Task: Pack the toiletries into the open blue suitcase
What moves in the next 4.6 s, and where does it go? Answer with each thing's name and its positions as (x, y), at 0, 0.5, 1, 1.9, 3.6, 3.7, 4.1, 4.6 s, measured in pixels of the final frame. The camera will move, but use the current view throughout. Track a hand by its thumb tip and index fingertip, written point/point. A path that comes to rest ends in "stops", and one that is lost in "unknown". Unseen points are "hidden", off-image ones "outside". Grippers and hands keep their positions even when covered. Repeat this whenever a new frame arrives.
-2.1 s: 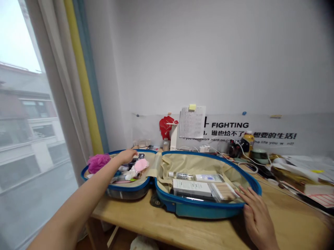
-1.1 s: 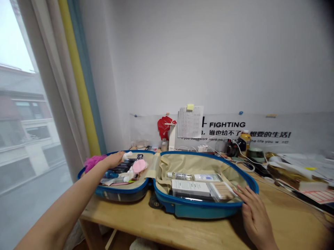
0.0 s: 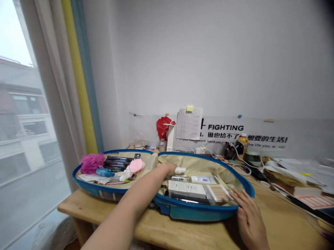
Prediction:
blue bottle: (105, 172) (105, 172) (129, 165) (170, 153) (200, 173) stops
pink sponge in clear wrapper: (136, 165) (136, 165) (136, 165) hidden hidden hidden (153, 154) (181, 191)
left hand: (175, 176)/(176, 171) (177, 176)/(179, 172) (106, 171)/(110, 168) (167, 159)/(168, 152) (147, 161)/(151, 153) unknown

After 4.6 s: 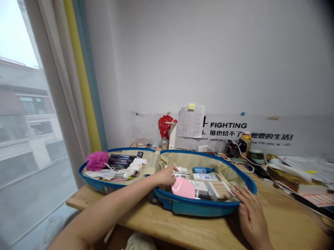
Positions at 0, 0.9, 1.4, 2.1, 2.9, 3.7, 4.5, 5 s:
white tube: (140, 161) (143, 161) (144, 157) (179, 174) (173, 174) stops
small white and peach box: (135, 167) (135, 167) (135, 167) (135, 167) (137, 162) (163, 147) (176, 164) (176, 164)
left hand: (175, 182)/(177, 172) (140, 159)/(145, 155) (145, 158)/(146, 154) (179, 179)/(180, 173) (133, 166)/(136, 165) (161, 150)/(163, 146) (173, 155)/(176, 154) (132, 167)/(137, 166)

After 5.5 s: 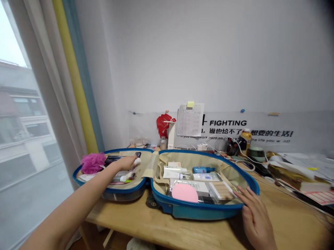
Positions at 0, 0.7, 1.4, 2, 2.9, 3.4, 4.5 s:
small white bottle: (136, 162) (179, 170) (174, 170) stops
small beige bottle: hidden (127, 176) (127, 176) (129, 170) (173, 164) (169, 165) (169, 165)
small white-capped container: (123, 178) (123, 178) (123, 178) (123, 178) (123, 178) hidden (141, 151)
left hand: (135, 164)/(137, 160) (172, 171)/(175, 167) (128, 168)/(133, 165) (127, 174)/(129, 169) (170, 167)/(170, 162) (167, 162)/(170, 161) (138, 160)/(139, 157)

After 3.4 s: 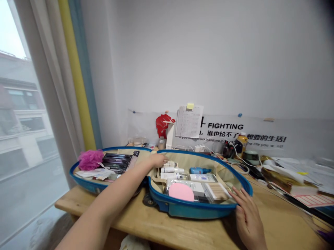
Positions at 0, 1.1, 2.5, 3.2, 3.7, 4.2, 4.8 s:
small white-capped container: hidden (140, 150) (175, 174) (175, 174) hidden hidden hidden
small clear bottle: hidden hidden (130, 173) hidden hidden (186, 176) (183, 177)
left hand: (165, 161)/(167, 160) (136, 158)/(137, 155) (127, 161)/(128, 161) unknown

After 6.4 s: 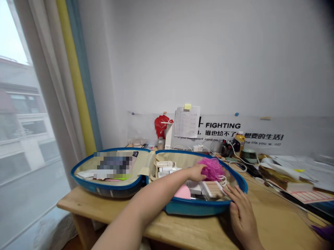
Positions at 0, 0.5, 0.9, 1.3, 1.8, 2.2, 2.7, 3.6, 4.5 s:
slim green packet: hidden hidden (123, 178) (123, 178) (122, 178) (150, 147) (181, 179) (175, 177) (175, 177)
slim green packet: hidden hidden (124, 175) (124, 175) (124, 175) (124, 175) (124, 175) (124, 175) (139, 151)
left hand: (207, 177)/(206, 166) (150, 163)/(153, 166) (120, 176)/(124, 175) (121, 176)/(123, 176) (123, 176)/(124, 175) (148, 152)/(150, 151) (176, 182)/(178, 177) (119, 177)/(124, 175) (139, 155)/(139, 155)

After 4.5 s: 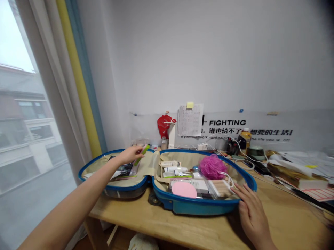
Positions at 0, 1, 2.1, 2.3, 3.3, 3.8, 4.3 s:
slim green packet: (144, 151) (179, 178) stops
slim green packet: hidden hidden (145, 154) (174, 161) (177, 175) stops
flat white packet: (93, 175) (93, 175) (93, 175) (93, 175) (93, 175) (110, 176) (118, 149)
left hand: (144, 155)/(143, 155) (160, 156)/(163, 156) (144, 159)/(144, 158) (170, 166)/(171, 163) (149, 158)/(154, 155) (106, 186)/(113, 175) (118, 152)/(120, 152)

